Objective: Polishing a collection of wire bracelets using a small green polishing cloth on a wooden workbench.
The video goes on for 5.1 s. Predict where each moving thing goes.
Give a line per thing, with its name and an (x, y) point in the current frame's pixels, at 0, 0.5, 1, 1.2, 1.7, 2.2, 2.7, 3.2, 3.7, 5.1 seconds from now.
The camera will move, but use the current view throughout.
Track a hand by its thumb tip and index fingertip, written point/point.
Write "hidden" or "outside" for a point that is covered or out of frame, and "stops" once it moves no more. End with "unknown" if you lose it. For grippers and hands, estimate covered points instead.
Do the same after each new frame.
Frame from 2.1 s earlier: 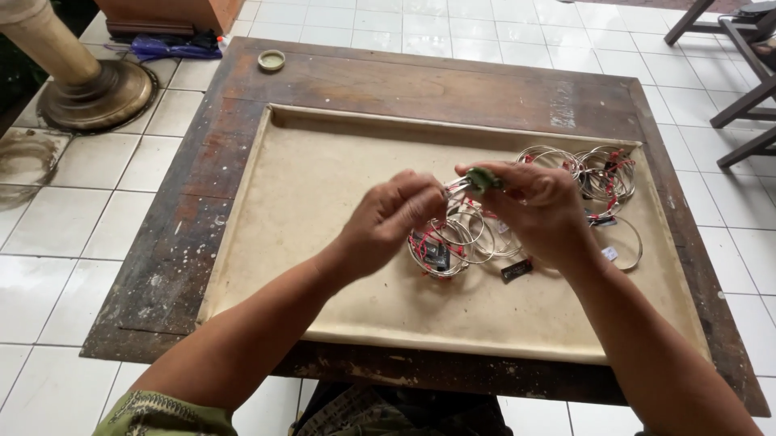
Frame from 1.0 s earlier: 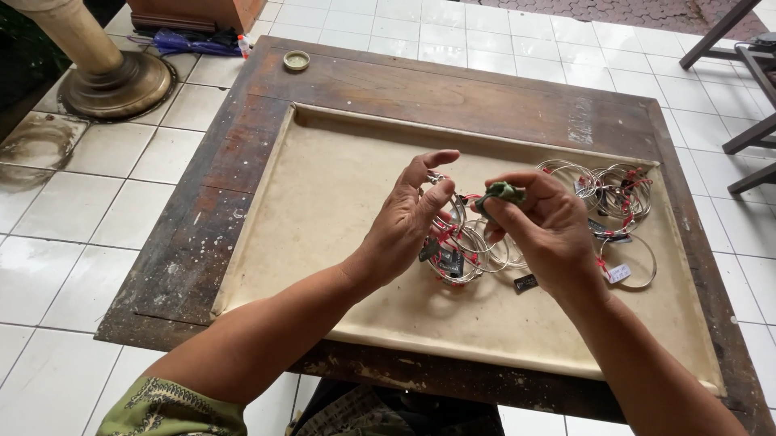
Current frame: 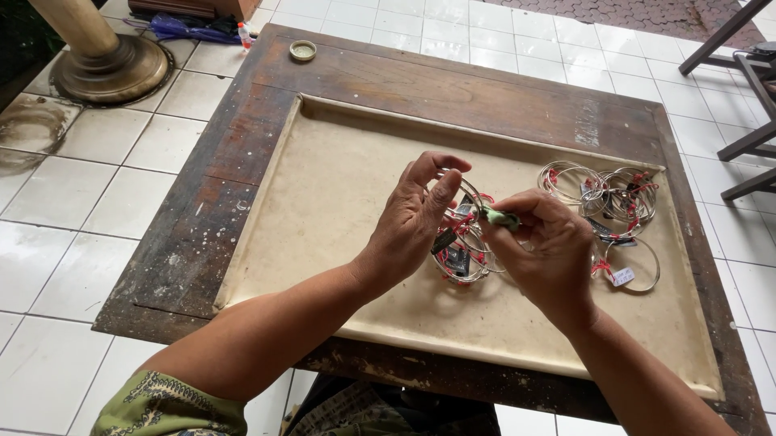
green polishing cloth: (498, 218) (492, 212) (495, 217) (498, 209) (513, 207) (498, 212) (503, 207) (496, 217) (502, 216) (519, 229)
silver bangle set with red tie: (458, 202) (465, 213) (466, 213) (471, 209) (469, 192) (456, 186) (454, 189) (453, 191) (461, 193) (479, 197)
left hand: (454, 171)/(466, 164) (471, 196)/(481, 200) (474, 200)/(475, 201) (476, 204)/(484, 196) (442, 160)/(481, 177) (448, 165)/(443, 163) (455, 171)/(443, 166) (466, 182)/(447, 170) (456, 180)/(459, 176) (457, 179)/(468, 161)
right hand: (493, 221)/(495, 209) (496, 211)/(501, 206) (497, 211)/(498, 207) (498, 212)/(501, 203) (506, 217)/(514, 197) (491, 208)/(500, 209) (496, 207)/(512, 207) (489, 215)/(501, 217) (493, 213)/(507, 214) (502, 232)/(520, 229)

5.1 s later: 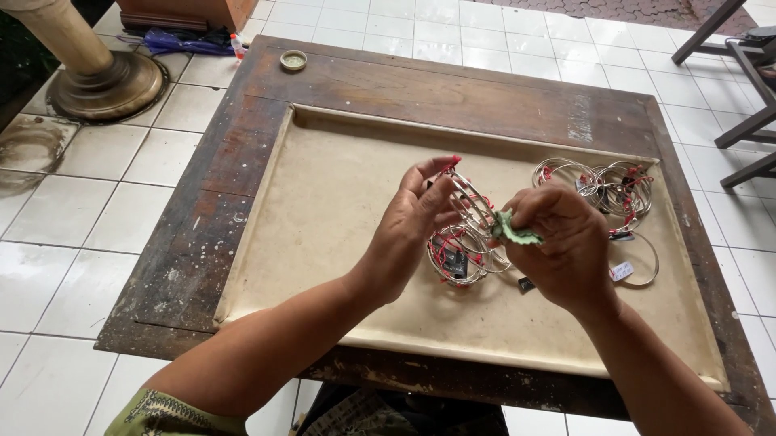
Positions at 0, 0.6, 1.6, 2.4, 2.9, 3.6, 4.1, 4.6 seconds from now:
green polishing cloth: (513, 230) (496, 224) (543, 190) (525, 211) (485, 223) (488, 226) (498, 211) (464, 226)
silver bangle set with red tie: (472, 200) (465, 210) (496, 203) (483, 210) (462, 194) (467, 209) (481, 220) (483, 214)
left hand: (448, 183)/(459, 164) (478, 207)/(473, 189) (490, 237)/(498, 227) (487, 255)/(487, 239) (466, 238)/(472, 157) (478, 249)/(478, 177) (479, 223)/(490, 184) (487, 253)/(493, 181)
right hand: (497, 233)/(514, 230) (488, 227)/(503, 221) (528, 188)/(539, 182) (522, 207)/(520, 216) (484, 239)/(483, 250) (492, 240)/(492, 255) (491, 219)/(497, 202) (468, 241)/(450, 226)

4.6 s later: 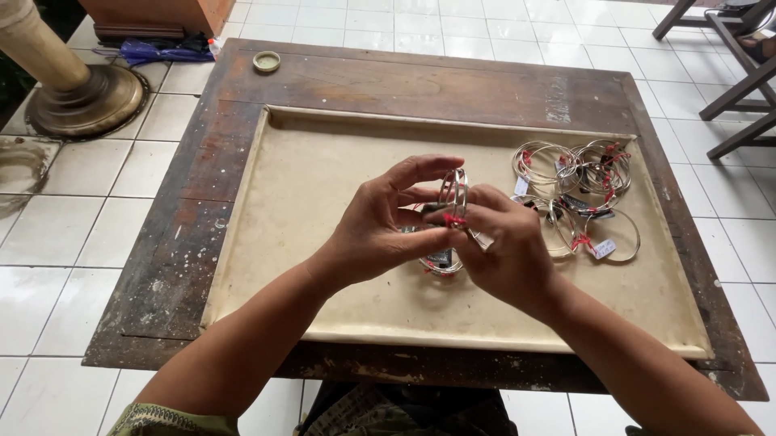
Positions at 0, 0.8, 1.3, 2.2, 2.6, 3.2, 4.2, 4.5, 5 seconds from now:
green polishing cloth: (439, 214) (470, 184) (527, 186) (601, 189) (594, 174) (614, 161) (592, 171) (597, 169) (600, 169)
silver bangle set with red tie: (453, 201) (447, 215) (455, 221) (467, 232) (478, 241) (494, 255) stops
thin silver bracelet with clasp: hidden hidden hidden hidden hidden (548, 163) (537, 197) (540, 194) (540, 187)
left hand: (461, 239)/(463, 167) (450, 208)/(461, 182) (464, 258)/(475, 192) (473, 269)/(488, 210) (491, 284)/(513, 223) (517, 214)/(508, 164) (473, 190)/(480, 176) (472, 188)/(479, 175) (479, 196)/(485, 186)
right hand: (443, 229)/(426, 216) (470, 204)/(462, 204) (615, 141)/(599, 133) (591, 165)/(566, 163) (568, 184)/(559, 171) (570, 171)/(574, 151) (549, 175)/(548, 169) (552, 170)/(553, 166) (554, 166)/(557, 161)

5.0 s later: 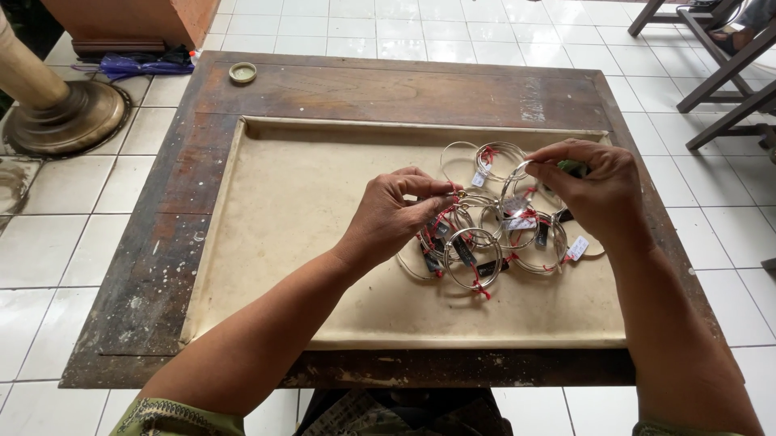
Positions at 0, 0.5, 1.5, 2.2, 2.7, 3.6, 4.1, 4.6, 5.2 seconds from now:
green polishing cloth: (570, 168) (563, 169) (485, 168) (457, 196) (456, 200) (444, 196) (440, 197) (445, 200) (460, 195)
thin silver bracelet with clasp: (514, 189) (490, 186) (473, 188) (449, 210) (447, 214) (451, 218) (450, 219) (451, 222) (461, 216)
left hand: (454, 200)/(459, 190) (455, 190)/(461, 192) (456, 183)/(461, 196) (445, 221)/(450, 221) (443, 222)/(448, 221) (447, 232)/(446, 238) (448, 235)/(447, 243) (449, 237)/(447, 244) (456, 245)/(454, 227)
right hand: (527, 168)/(529, 163) (524, 173)/(525, 160) (491, 187)/(482, 178) (465, 197)/(454, 188) (463, 196)/(445, 182) (459, 193)/(444, 190) (460, 202)/(446, 200) (459, 199)/(447, 198) (466, 194)/(455, 183)

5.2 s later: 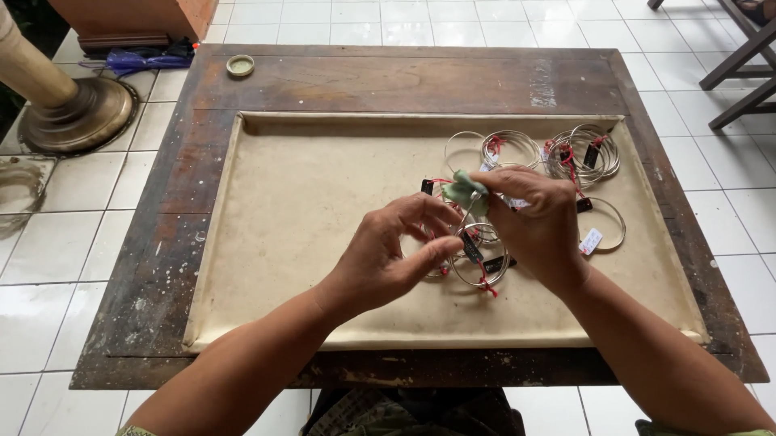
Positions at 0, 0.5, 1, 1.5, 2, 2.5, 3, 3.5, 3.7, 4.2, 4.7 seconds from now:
green polishing cloth: (466, 193) (448, 212) (450, 208) (455, 208) (477, 192) (497, 178) (458, 238) (433, 253) (430, 250) (428, 255) (452, 197)
thin silver bracelet with clasp: (467, 216) (453, 229) (461, 225) (468, 224) (455, 209) (444, 195) (438, 202) (422, 201) (414, 202) (416, 208) (452, 213)
left hand: (461, 248)/(459, 228) (454, 236)/(457, 246) (456, 244)/(456, 257) (460, 255)/(458, 265) (451, 233)/(453, 245) (420, 195)/(432, 214) (420, 188)/(444, 190) (430, 200)/(448, 166) (413, 179)/(439, 162) (408, 181)/(439, 163) (446, 218)/(452, 225)
right hand: (472, 192)/(460, 180) (458, 213)/(439, 193) (470, 207)/(450, 194) (469, 209)/(447, 194) (464, 216)/(439, 196) (506, 179)/(479, 175) (465, 236)/(454, 229) (431, 249)/(426, 244) (435, 238)/(429, 230) (433, 246)/(426, 239) (467, 194)/(456, 188)

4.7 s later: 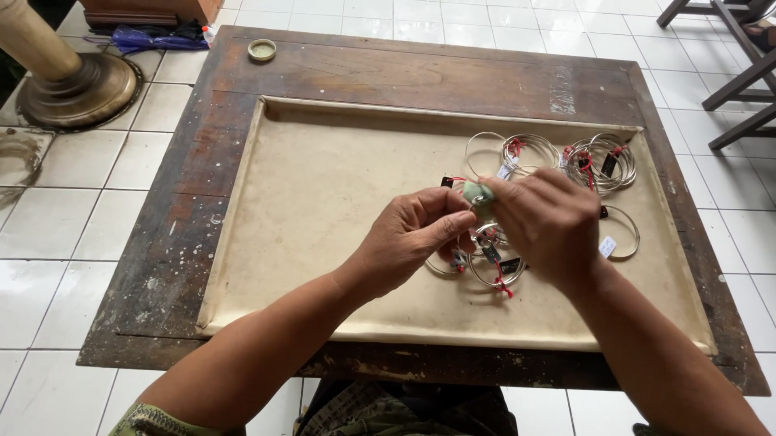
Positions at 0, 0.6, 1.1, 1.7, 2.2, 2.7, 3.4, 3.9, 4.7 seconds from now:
green polishing cloth: (477, 194) (521, 168) (483, 163) (458, 195) (478, 187) (474, 186) (478, 202) (447, 210) (468, 216)
thin silver bracelet with clasp: (477, 210) (475, 186) (468, 178) (477, 198) (486, 214) (482, 213) (475, 176) (446, 180) (454, 178)
left hand: (472, 214)/(476, 221) (452, 190)/(454, 202) (453, 186)/(461, 192) (480, 228)/(483, 239) (484, 232)/(490, 239) (480, 223)/(486, 227) (467, 158)/(480, 165) (454, 158)/(460, 158) (480, 184)/(475, 143)
right hand: (492, 192)/(482, 185) (538, 162)/(530, 136) (500, 193)/(497, 157) (477, 215)/(463, 201) (498, 197)/(486, 177) (493, 189)/(477, 173) (488, 197)/(476, 209) (450, 226)/(448, 213) (452, 222)/(444, 220)

